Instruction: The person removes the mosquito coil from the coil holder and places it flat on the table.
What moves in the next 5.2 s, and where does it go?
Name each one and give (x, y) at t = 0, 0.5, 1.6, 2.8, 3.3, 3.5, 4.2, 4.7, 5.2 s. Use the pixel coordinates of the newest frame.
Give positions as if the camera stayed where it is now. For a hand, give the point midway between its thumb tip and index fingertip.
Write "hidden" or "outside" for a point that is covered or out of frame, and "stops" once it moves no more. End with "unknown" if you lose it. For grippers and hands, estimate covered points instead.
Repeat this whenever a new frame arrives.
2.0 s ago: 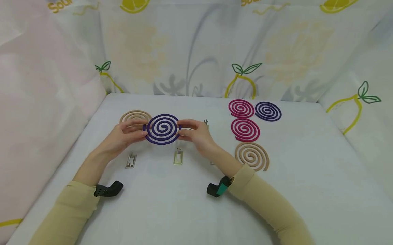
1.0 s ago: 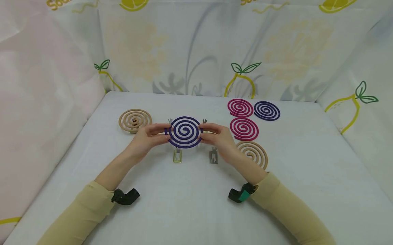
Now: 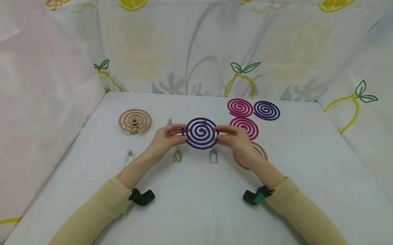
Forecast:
purple mosquito coil: (201, 133) (212, 131) (233, 128) (255, 124) (263, 123) (266, 124) (266, 125) (267, 125) (271, 127)
left hand: (182, 132) (193, 130) (216, 126) (238, 121) (247, 122) (248, 122) (248, 123) (249, 124) (253, 126)
right hand: (213, 132) (224, 131) (245, 127) (269, 121) (278, 121) (280, 121) (280, 122) (280, 122) (285, 123)

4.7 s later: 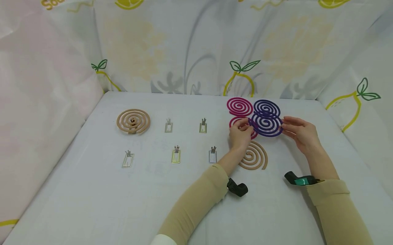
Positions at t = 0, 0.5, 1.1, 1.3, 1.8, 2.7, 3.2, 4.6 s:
purple mosquito coil: (267, 125) (271, 126) (273, 128) (274, 129) stops
left hand: (248, 123) (252, 125) (257, 127) (258, 128) (261, 132) (263, 134) (263, 134) (248, 125)
right hand: (281, 121) (285, 122) (287, 124) (288, 125) (290, 126) (290, 126) (289, 126) (287, 118)

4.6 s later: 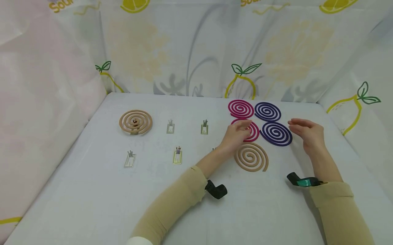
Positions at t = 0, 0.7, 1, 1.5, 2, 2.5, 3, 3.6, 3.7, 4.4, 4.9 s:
left hand: (249, 126) (224, 133) (206, 135) (179, 125) (149, 108) (126, 105) (112, 106) (109, 114) (109, 115) (115, 118) (117, 119)
right hand: (288, 121) (267, 122) (253, 123) (227, 122) (202, 113) (179, 109) (159, 110) (144, 113) (144, 115) (141, 124) (142, 124)

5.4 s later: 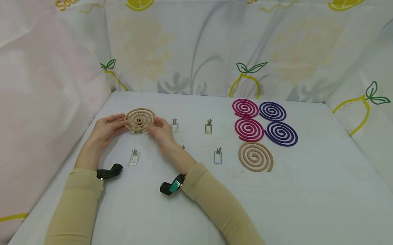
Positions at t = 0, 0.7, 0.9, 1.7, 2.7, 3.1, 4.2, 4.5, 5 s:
tan mosquito coil: (141, 120) (140, 119) (141, 118) (142, 117) (147, 115) (150, 114) (162, 117) (167, 117) (175, 121)
left hand: (122, 118) (123, 117) (122, 117) (123, 115) (127, 113) (131, 111) (146, 114) (151, 115) (158, 118)
right hand: (145, 122) (145, 122) (146, 122) (151, 119) (157, 114) (160, 112) (173, 115) (178, 116) (186, 119)

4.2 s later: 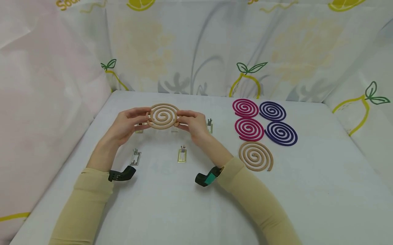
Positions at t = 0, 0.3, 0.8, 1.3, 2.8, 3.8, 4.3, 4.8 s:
tan mosquito coil: (163, 116) (168, 117) (176, 120) (185, 124) (216, 135) (245, 138) (258, 141) (269, 144)
left hand: (146, 113) (152, 115) (159, 118) (168, 121) (199, 133) (227, 134) (242, 136) (251, 139)
right hand: (174, 115) (179, 116) (187, 119) (196, 123) (227, 132) (255, 135) (270, 137) (280, 140)

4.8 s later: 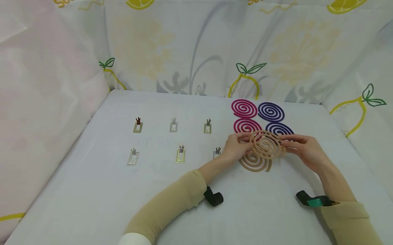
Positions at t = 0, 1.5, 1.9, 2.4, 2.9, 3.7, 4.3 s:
tan mosquito coil: (268, 145) (286, 154) (290, 157) (293, 160) stops
left hand: (251, 139) (271, 151) (273, 156) (278, 159) (278, 160) (281, 162) (280, 157)
right hand: (278, 140) (297, 144) (299, 144) stops

